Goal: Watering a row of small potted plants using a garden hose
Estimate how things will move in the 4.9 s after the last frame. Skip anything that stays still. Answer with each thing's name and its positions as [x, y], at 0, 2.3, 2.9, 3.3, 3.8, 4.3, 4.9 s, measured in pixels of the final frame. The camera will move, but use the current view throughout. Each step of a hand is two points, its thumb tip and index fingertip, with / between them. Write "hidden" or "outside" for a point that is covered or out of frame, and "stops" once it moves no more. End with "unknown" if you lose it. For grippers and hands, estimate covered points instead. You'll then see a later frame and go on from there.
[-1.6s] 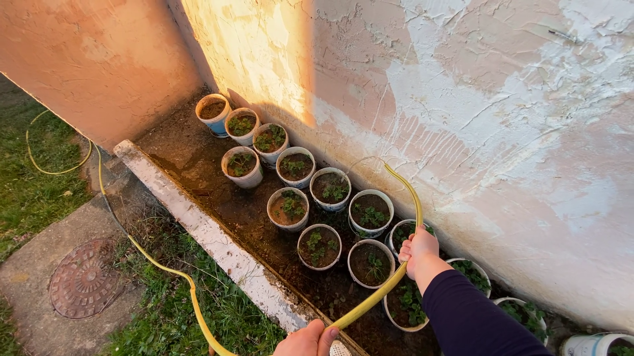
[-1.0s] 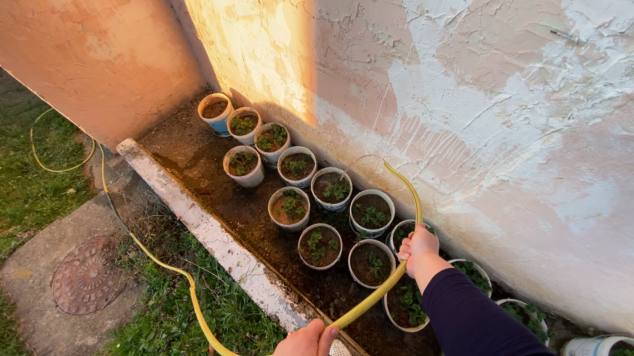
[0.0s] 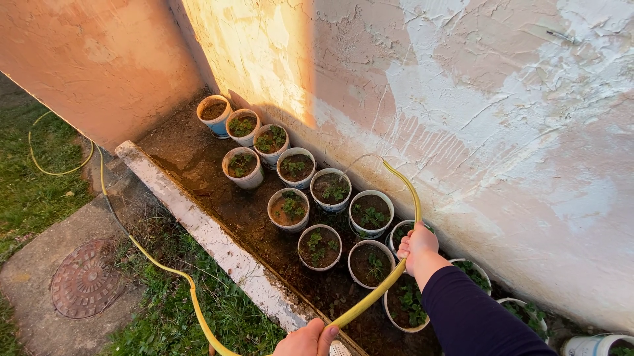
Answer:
yellow garden hose: [381, 290] [379, 316] [379, 316] [385, 320] [389, 322] [391, 318] [400, 321]
right hand: [420, 221]/[412, 235] [421, 253]/[407, 263] [421, 254]/[407, 264] [431, 260]/[420, 272] [435, 264]/[426, 276] [442, 260]/[431, 271] [455, 267]/[443, 277]

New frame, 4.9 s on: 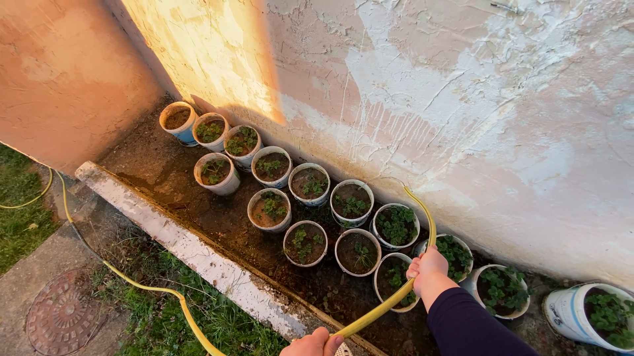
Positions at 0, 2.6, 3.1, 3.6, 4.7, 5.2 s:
yellow garden hose: [386, 307] [377, 334] [374, 332] [371, 310] [388, 306] [394, 316]
right hand: [433, 246]/[423, 257] [410, 278]/[406, 288] [407, 273]/[401, 285] [416, 239]/[404, 254] [445, 232]/[433, 245] [457, 250]/[441, 262]

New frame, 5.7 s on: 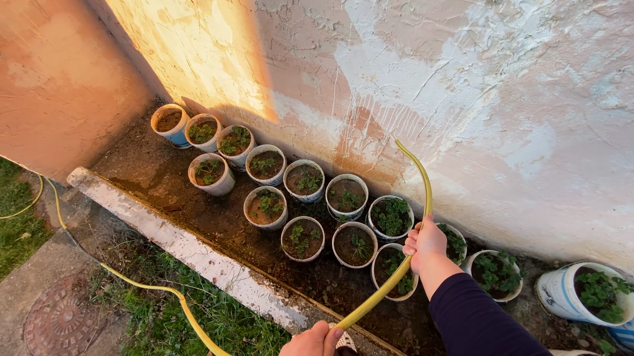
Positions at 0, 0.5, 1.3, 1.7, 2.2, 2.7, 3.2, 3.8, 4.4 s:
yellow garden hose: [383, 291] [390, 312] [404, 345] stops
left hand: [343, 326]/[324, 343] [346, 343]/outside outside stops
right hand: [429, 215]/[419, 228] [444, 245]/[431, 258] [466, 297]/[453, 306] [470, 300]/[458, 311] stops

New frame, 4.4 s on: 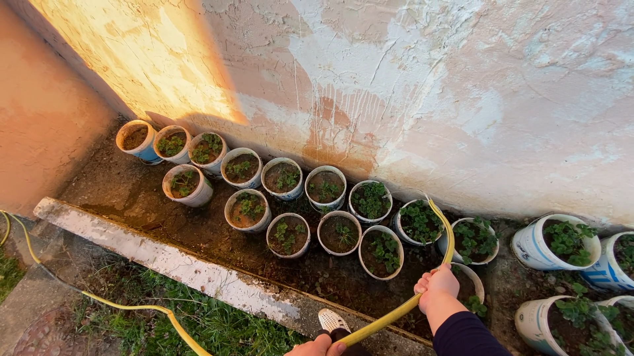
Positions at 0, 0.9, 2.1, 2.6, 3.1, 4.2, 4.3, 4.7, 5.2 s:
right hand: [447, 264]/[434, 274] [445, 262]/[433, 272] [434, 252]/[422, 264] stops

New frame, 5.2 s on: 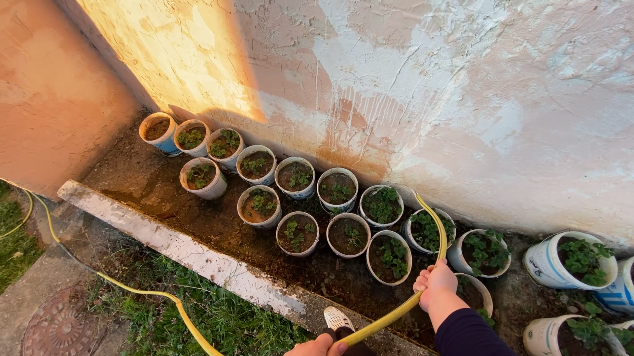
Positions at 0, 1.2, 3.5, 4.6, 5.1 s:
yellow garden hose: [392, 316] [390, 333] [387, 344] stops
left hand: [346, 340]/[324, 353] [347, 351]/outside outside [346, 354]/outside outside
right hand: [443, 258]/[431, 270] [432, 279]/[425, 289] [418, 304]/[416, 306] [427, 301]/[421, 297] [428, 305]/[422, 303]

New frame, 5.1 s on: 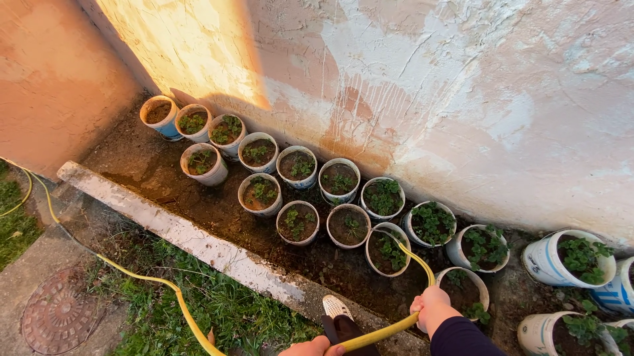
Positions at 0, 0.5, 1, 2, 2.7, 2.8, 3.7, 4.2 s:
yellow garden hose: [390, 331] [389, 335] [386, 335] [381, 331] [383, 334] [382, 333] [368, 324] [370, 324]
left hand: [346, 344]/outside [345, 347]/outside [339, 347]/outside [333, 346]/outside [336, 347]/outside [336, 348]/outside [322, 350]/outside [323, 350]/outside
right hand: [427, 296]/[422, 294] [422, 304]/[422, 301] [416, 302]/[416, 300] [411, 290]/[407, 293] [414, 292]/[411, 296] [412, 293]/[410, 296] [391, 272]/[389, 277] [394, 267]/[392, 275]

